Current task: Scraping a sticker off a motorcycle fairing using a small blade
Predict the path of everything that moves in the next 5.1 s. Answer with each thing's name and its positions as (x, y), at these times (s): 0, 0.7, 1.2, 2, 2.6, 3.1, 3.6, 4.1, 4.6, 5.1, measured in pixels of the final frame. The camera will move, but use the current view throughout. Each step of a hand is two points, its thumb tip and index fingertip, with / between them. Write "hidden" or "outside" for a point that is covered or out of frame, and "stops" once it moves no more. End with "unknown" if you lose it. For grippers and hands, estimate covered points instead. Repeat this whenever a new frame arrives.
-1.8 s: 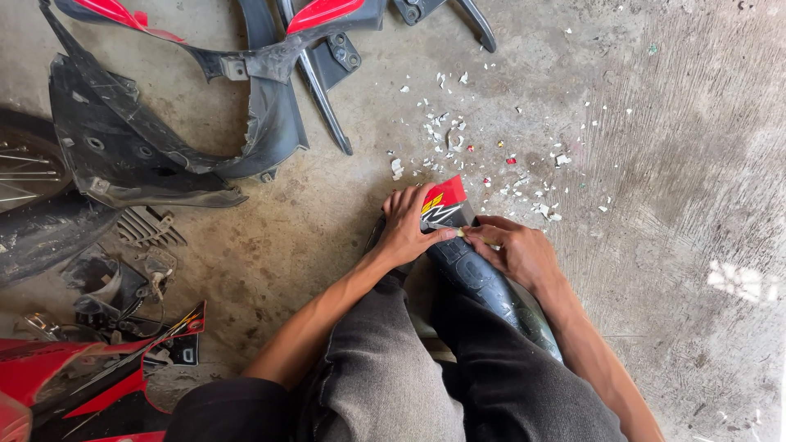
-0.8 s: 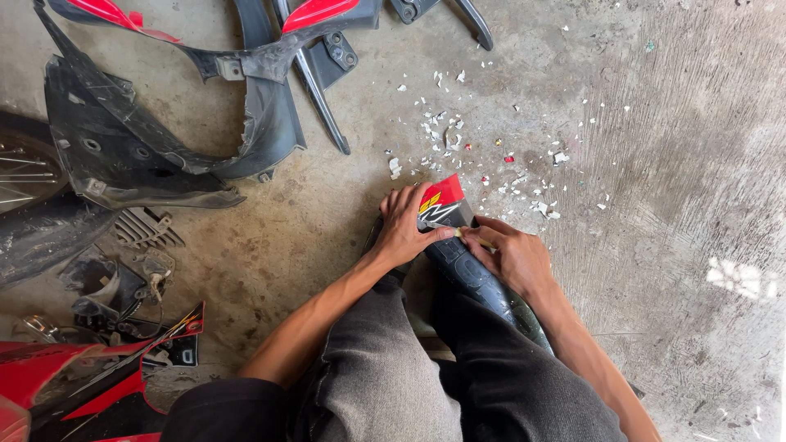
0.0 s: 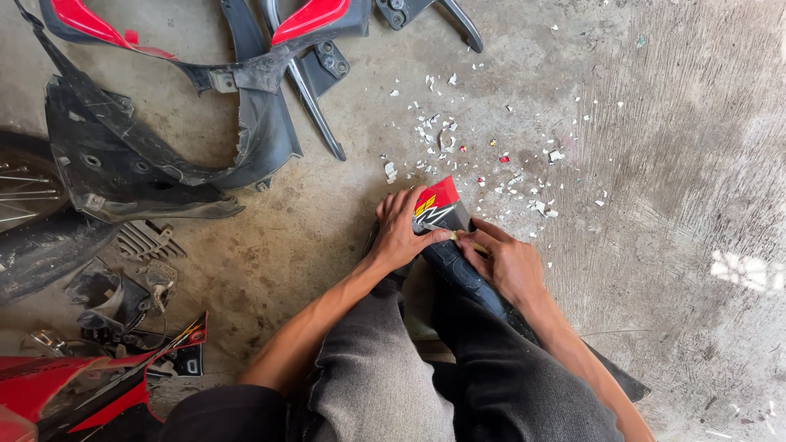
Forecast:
long black fairing panel with red sticker: (472, 280) (484, 283) (487, 286) (488, 286) (485, 285) (485, 284) (484, 286) (482, 279) (474, 278) (474, 278)
yellow utility knife: (463, 239) (467, 234) (463, 225) (465, 226) (465, 229) (465, 225) (476, 210) (476, 220) (456, 233) (453, 235)
right hand: (464, 246)/(464, 246) (467, 241)/(461, 237) (470, 230)/(468, 229) (470, 234)/(468, 232) (469, 237)/(466, 235) (469, 233)/(466, 232) (480, 219)/(476, 209) (469, 235)/(476, 218) (456, 240)/(450, 233) (453, 241)/(448, 237)

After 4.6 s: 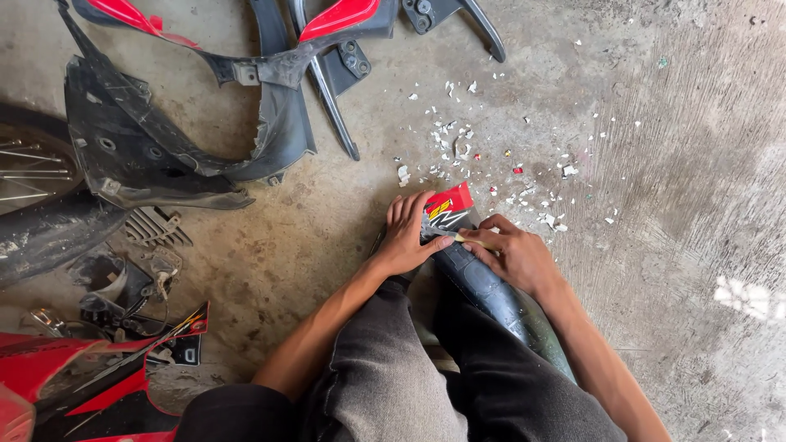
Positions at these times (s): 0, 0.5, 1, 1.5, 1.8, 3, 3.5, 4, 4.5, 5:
long black fairing panel with red sticker: (484, 286) (483, 285) (478, 286) (477, 282) (473, 285) (531, 300) (533, 301) (533, 303) (532, 304) (477, 288)

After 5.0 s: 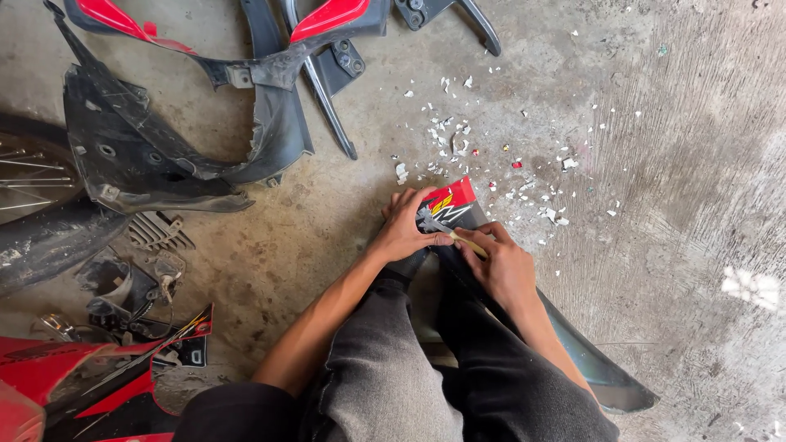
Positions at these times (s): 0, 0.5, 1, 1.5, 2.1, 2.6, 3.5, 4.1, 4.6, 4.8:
long black fairing panel with red sticker: (475, 285) (533, 300) (477, 283) (478, 285) (535, 302) (492, 281) (495, 282) (494, 282) (491, 289) (492, 288)
yellow utility knife: (464, 241) (466, 237) (465, 243) (465, 244) (468, 241) (486, 219) (469, 227) (466, 225) (461, 229) (460, 230)
left hand: (456, 242)/(437, 189) (456, 233)/(432, 193) (454, 242)/(436, 188) (452, 237)/(433, 191) (455, 228)/(428, 193) (457, 235)/(436, 182) (461, 227)/(438, 181) (460, 225)/(438, 181) (464, 239)/(438, 186) (459, 237)/(437, 185)
right hand: (460, 246)/(457, 238) (459, 241)/(459, 233) (462, 249)/(456, 240) (460, 250)/(459, 245) (464, 245)/(463, 238) (490, 230)/(490, 219) (471, 232)/(470, 231) (475, 231)/(473, 229) (467, 234)/(465, 232) (468, 235)/(465, 232)

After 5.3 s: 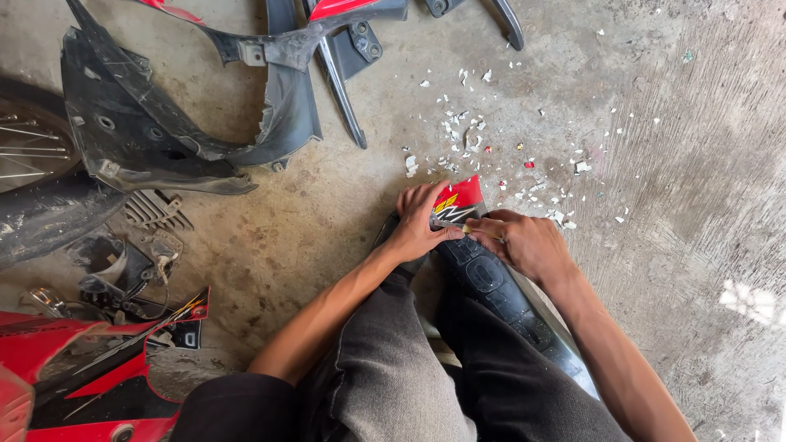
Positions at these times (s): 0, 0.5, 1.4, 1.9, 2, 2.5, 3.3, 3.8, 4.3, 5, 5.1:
long black fairing panel with red sticker: (499, 289) (499, 286) (494, 284) (490, 283) (491, 283) (491, 284) (489, 282) stops

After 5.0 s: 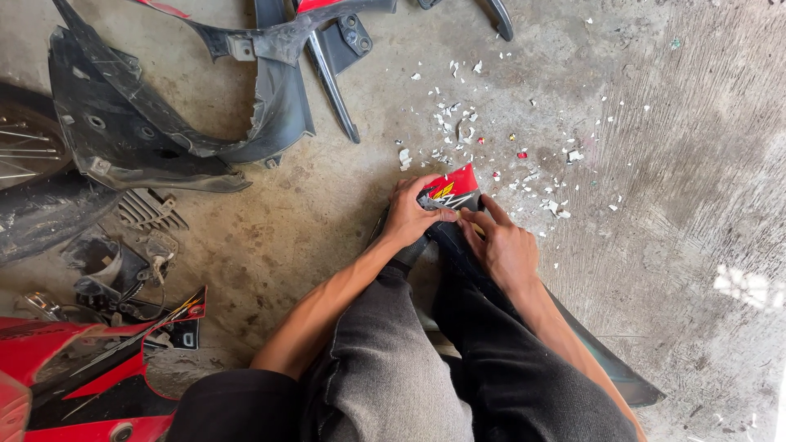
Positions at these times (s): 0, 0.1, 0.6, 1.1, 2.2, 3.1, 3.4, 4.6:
long black fairing panel with red sticker: (481, 277) (481, 277) (485, 276) (481, 276) (480, 274) (492, 276) (492, 283) (513, 287)
yellow utility knife: (470, 222) (470, 222) (474, 212) (484, 209) (482, 209) (507, 206) (507, 210) (483, 223)
left hand: (458, 222)/(441, 179) (459, 221)/(440, 179) (460, 216)/(439, 181) (422, 186)/(436, 172) (422, 189)/(423, 188) (464, 213)/(479, 193) (472, 226)/(478, 198) (474, 231)/(449, 175)
right hand: (466, 225)/(467, 219) (466, 226)/(468, 219) (469, 216)/(473, 213) (478, 213)/(483, 203) (473, 216)/(481, 202) (479, 212)/(510, 216) (480, 217)/(511, 223) (492, 233)/(486, 224)

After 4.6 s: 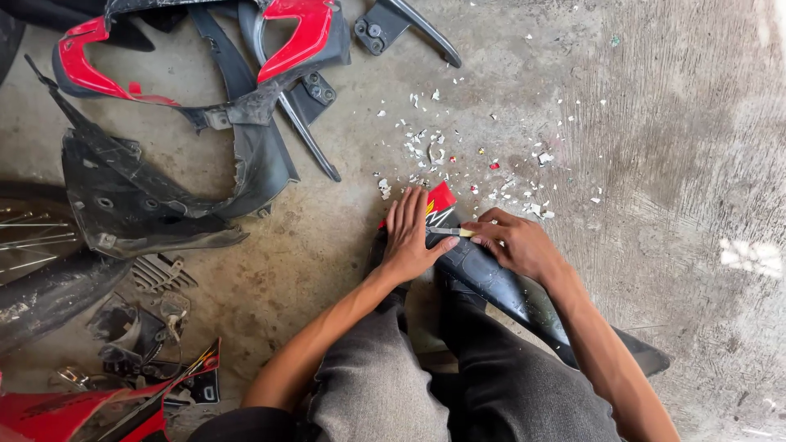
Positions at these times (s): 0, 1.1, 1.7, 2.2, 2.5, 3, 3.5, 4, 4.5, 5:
long black fairing panel with red sticker: (504, 289) (497, 288) (493, 293) (487, 290) (539, 292) (495, 292) (499, 283) (501, 150) (465, 160) (432, 237)
yellow utility knife: (464, 232) (463, 232) (461, 234) (459, 237) (459, 235) (499, 224) (504, 222) (572, 161) (599, 194) (533, 217)
left hand: (459, 241)/(427, 193) (454, 230)/(421, 192) (454, 232)/(421, 192) (456, 232)/(421, 192) (457, 229)/(420, 192) (448, 223)/(423, 197) (446, 209)/(392, 166) (532, 205)/(474, 82) (447, 202)/(476, 97) (416, 268)/(436, 192)
right hand: (474, 240)/(467, 232) (472, 234)/(463, 231) (468, 242)/(462, 236) (467, 247)/(462, 241) (467, 244)/(461, 234) (486, 239)/(492, 232) (478, 239)/(488, 240) (541, 154)/(539, 156) (573, 168)/(562, 162) (499, 216)/(505, 211)

